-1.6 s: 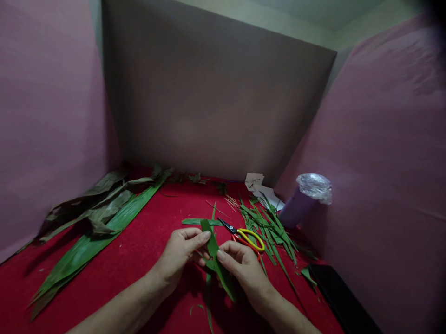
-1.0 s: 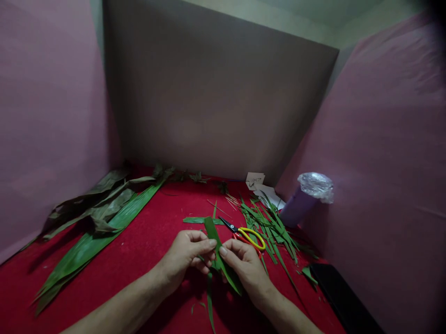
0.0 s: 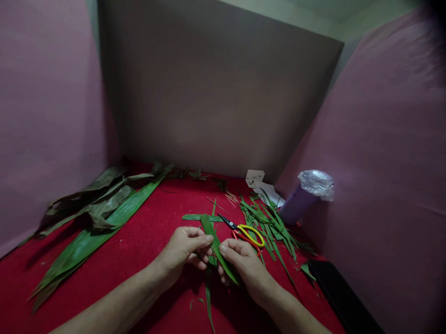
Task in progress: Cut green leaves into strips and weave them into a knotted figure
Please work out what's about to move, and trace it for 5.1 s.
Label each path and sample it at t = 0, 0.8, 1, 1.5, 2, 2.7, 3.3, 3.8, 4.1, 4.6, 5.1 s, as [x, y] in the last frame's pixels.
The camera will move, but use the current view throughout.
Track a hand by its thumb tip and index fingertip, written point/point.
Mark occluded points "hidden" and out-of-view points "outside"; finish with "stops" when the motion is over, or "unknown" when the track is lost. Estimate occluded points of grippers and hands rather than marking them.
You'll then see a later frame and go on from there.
short folded green leaf strip: [216, 247] [216, 246] [216, 246] [215, 245] [223, 236] [229, 227] [234, 224] [200, 249] [217, 228] [194, 234] [194, 234]
knotted green leaf with two long tails: hidden hidden hidden hidden [204, 256] [202, 259] [214, 268] [183, 310] [167, 326] [207, 278] [212, 246]
left hand: [215, 235]/[210, 246] [214, 233]/[210, 246] [213, 234]/[210, 245] [213, 234]/[211, 245] [199, 213]/[200, 227] [186, 248]/[181, 244] [197, 243]/[192, 232] [160, 279]/[162, 268] [149, 306]/[150, 289] [188, 267]/[187, 259] [211, 240]/[207, 238]
right hand: [219, 245]/[219, 257] [220, 244]/[220, 257] [220, 244]/[222, 257] [220, 242]/[222, 257] [225, 238]/[228, 251] [232, 235]/[234, 248] [236, 223]/[239, 235] [204, 246]/[207, 255] [218, 230]/[221, 237] [195, 237]/[199, 246] [212, 241]/[217, 253]

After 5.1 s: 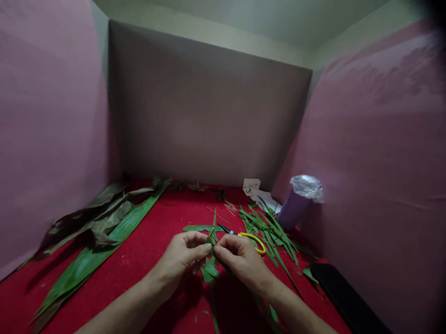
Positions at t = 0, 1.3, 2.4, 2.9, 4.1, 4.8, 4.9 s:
knotted green leaf with two long tails: [215, 252] [224, 282] [222, 293] [224, 291] [217, 271] [208, 261] [208, 260]
left hand: [214, 246]/[210, 245] [212, 253]/[207, 258] [215, 253]/[206, 261] [214, 255]/[207, 262] [208, 250]/[205, 261] stops
right hand: [215, 247]/[220, 260] [208, 261]/[212, 265] [212, 267]/[214, 268] [212, 266]/[216, 268] [217, 251]/[214, 252] [210, 264]/[217, 266] [210, 264]/[217, 263]

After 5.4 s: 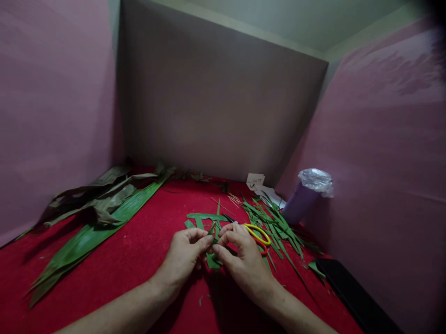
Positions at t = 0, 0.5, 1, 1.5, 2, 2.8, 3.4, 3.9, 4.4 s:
short folded green leaf strip: [201, 225] [201, 225] [201, 225] [200, 229] [199, 232] [217, 228] [217, 225] [203, 232] [204, 232]
knotted green leaf with two long tails: [213, 243] [214, 246] [213, 245] [209, 270] [178, 256] [206, 258] [209, 258] [188, 252] [178, 231]
left hand: [215, 234]/[211, 245] [217, 237]/[212, 248] [216, 235]/[210, 246] [207, 242]/[200, 247] [180, 229]/[176, 230] [197, 224]/[192, 230] [201, 227]/[198, 232] [184, 218]/[183, 220] [165, 203]/[166, 202]
right hand: [216, 245]/[221, 252] [219, 247]/[222, 255] [214, 247]/[221, 256] [222, 235]/[224, 243] [203, 241]/[206, 239] [213, 226]/[220, 225] [217, 225]/[220, 227] [208, 230]/[209, 236] [202, 236]/[210, 242]

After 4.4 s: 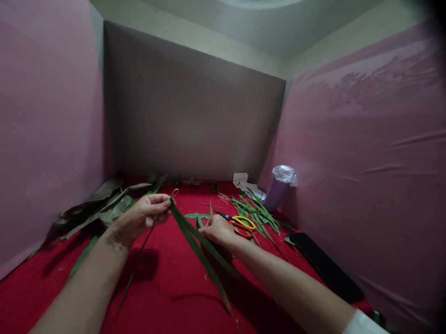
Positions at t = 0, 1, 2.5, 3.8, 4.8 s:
short folded green leaf strip: [202, 227] [199, 225] [213, 226] [216, 226] [216, 227]
knotted green leaf with two long tails: [185, 225] [157, 226] [221, 246] stops
left hand: [172, 206]/[172, 205] [150, 202]/[151, 202] [209, 224]/[210, 226] [212, 225]/[213, 227] [212, 228]/[213, 230]
right hand: [201, 231]/[208, 235] [201, 230]/[206, 230] [219, 224]/[219, 232] [225, 226]/[228, 235] [224, 227]/[224, 233]

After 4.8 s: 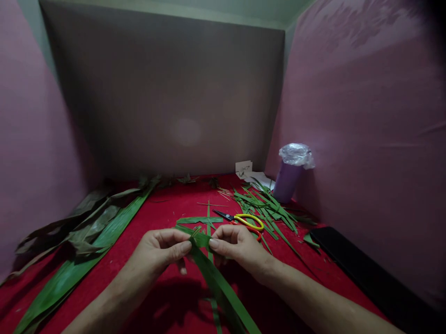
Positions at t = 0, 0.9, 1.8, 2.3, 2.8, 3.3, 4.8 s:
short folded green leaf strip: [203, 240] [207, 232] [215, 224] [201, 249] [202, 251] [201, 250] [202, 247]
knotted green leaf with two long tails: [210, 271] [210, 277] [196, 275] [195, 288] stops
left hand: [193, 245]/[196, 247] [194, 248]/[198, 249] [185, 238]/[185, 239] [208, 257]/[210, 237] [201, 246]/[205, 242] [200, 244]/[203, 243] [198, 243]/[200, 241]
right hand: [209, 242]/[214, 248] [216, 235]/[219, 243] [221, 226]/[224, 236] [213, 254]/[218, 266] [211, 239]/[202, 265] [205, 258]/[213, 263] [210, 255]/[214, 265]

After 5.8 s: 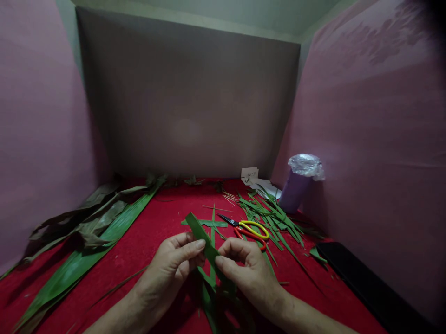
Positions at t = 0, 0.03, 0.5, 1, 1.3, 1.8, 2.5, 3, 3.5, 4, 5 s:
short folded green leaf strip: [210, 250] [210, 251] [208, 254] [201, 249] [194, 242] [188, 235] [191, 236] [190, 237] [189, 237] [190, 235] [194, 233]
scissors with yellow and red handles: [245, 227] [245, 227] [242, 227] [234, 227] [223, 244] [224, 262] [222, 262] [220, 264] [220, 264] [221, 266] [213, 266]
left hand: [206, 242]/[209, 242] [206, 242]/[208, 243] [203, 240]/[202, 244] [197, 235]/[196, 241] [186, 230]/[188, 233] [181, 223]/[181, 230] [184, 227]/[184, 231] [185, 227]/[182, 231] [184, 227]/[181, 232] [184, 227]/[183, 229] [186, 230]/[184, 230]
right hand: [217, 259]/[223, 269] [217, 260]/[223, 270] [248, 226]/[244, 228] [234, 235]/[232, 218] [219, 262]/[213, 230] [218, 271]/[213, 253] [210, 276]/[212, 254] [213, 276]/[212, 256] [212, 275]/[213, 257] [209, 275]/[212, 263] [209, 274]/[208, 264]

